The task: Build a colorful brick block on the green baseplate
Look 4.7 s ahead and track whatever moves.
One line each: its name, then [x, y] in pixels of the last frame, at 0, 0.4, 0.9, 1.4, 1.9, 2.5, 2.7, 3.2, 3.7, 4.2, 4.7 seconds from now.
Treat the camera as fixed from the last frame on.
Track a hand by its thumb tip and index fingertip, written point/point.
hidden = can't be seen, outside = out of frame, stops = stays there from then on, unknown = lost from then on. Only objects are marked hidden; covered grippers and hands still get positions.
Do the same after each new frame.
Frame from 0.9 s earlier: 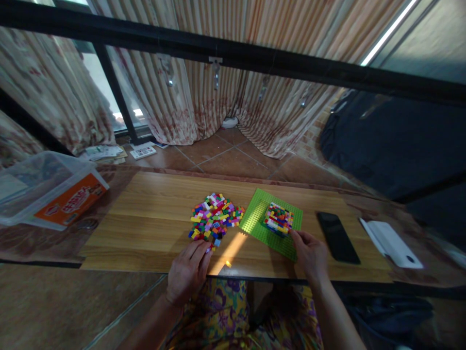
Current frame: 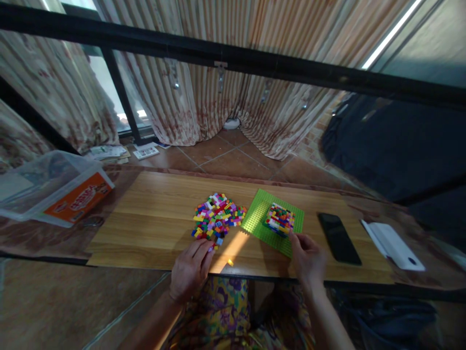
small light purple brick: [210, 250] [211, 251] [211, 253] [213, 249] [252, 243] [275, 244] [276, 244] [280, 245] stops
right hand: [288, 232]/[286, 238] [224, 255]/[222, 253] [214, 257]/[211, 253] [216, 251]/[210, 250] [256, 245]/[250, 243] [277, 246]/[275, 243] [277, 246]/[276, 243] [283, 247]/[282, 244] stops

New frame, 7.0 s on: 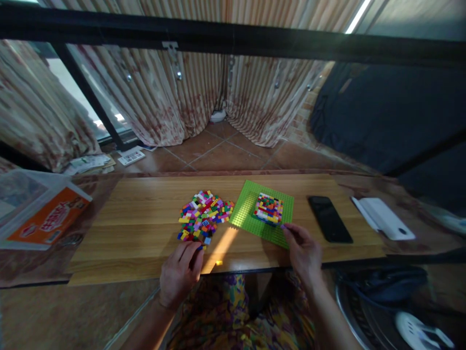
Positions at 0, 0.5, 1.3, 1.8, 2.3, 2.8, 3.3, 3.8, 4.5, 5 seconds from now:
small red brick: hidden hidden hidden hidden hidden [240, 231] [280, 222] [280, 220] [278, 221] [229, 243]
right hand: [285, 228]/[283, 227] [283, 224]/[281, 222] [249, 238]/[245, 238] [217, 247]/[209, 245] [203, 247]/[202, 252] [242, 234]/[241, 233] [282, 224]/[281, 222] [281, 224]/[281, 222] [281, 222]/[279, 224] [231, 248]/[228, 239]

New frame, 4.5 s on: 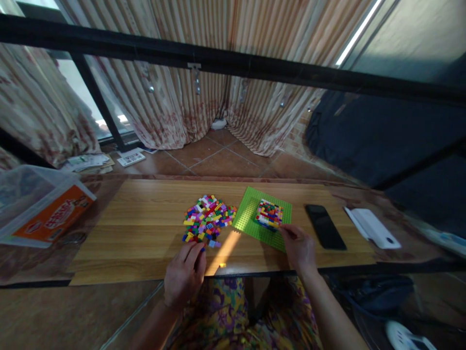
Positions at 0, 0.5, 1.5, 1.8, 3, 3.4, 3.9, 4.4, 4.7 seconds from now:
small red brick: [279, 227] [235, 245] [210, 239] [210, 239] hidden hidden hidden hidden hidden
small pink brick: hidden hidden hidden hidden hidden [209, 245] [205, 238] [200, 235] [194, 234]
left hand: [204, 254]/[204, 246] [202, 255]/[203, 242] [207, 247]/[211, 237] [209, 244]/[212, 242] [205, 246]/[207, 235] [205, 245]/[208, 239] [205, 243]/[208, 239] [202, 240]/[202, 238] [195, 236]/[195, 232]
right hand: [282, 228]/[279, 230] [238, 250]/[234, 242] [211, 241]/[210, 240] [211, 241]/[210, 240] [219, 230]/[218, 235] [209, 238]/[206, 246] [207, 237]/[203, 241] [204, 234]/[200, 237] [216, 226]/[212, 226]

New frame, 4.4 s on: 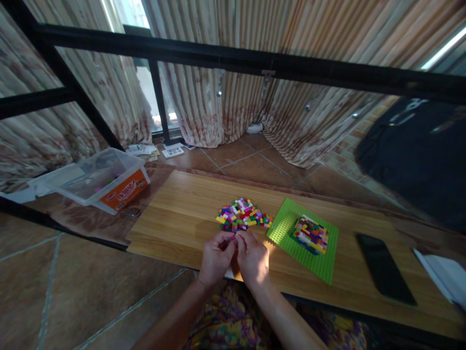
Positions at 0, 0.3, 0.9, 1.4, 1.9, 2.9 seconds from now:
pile of loose colorful bricks: [242, 216] [242, 216] [242, 216] [238, 224] [237, 231] [251, 228]
left hand: [238, 241]/[237, 239] [232, 235]/[231, 231] [218, 221]/[219, 213] [223, 206]/[220, 196] [239, 209]/[241, 202] [224, 231]/[220, 218]
right hand: [241, 235]/[234, 237] [251, 230]/[246, 230] [255, 226]/[249, 222] [248, 211]/[253, 199] [237, 212]/[233, 203] [267, 246]/[282, 224]

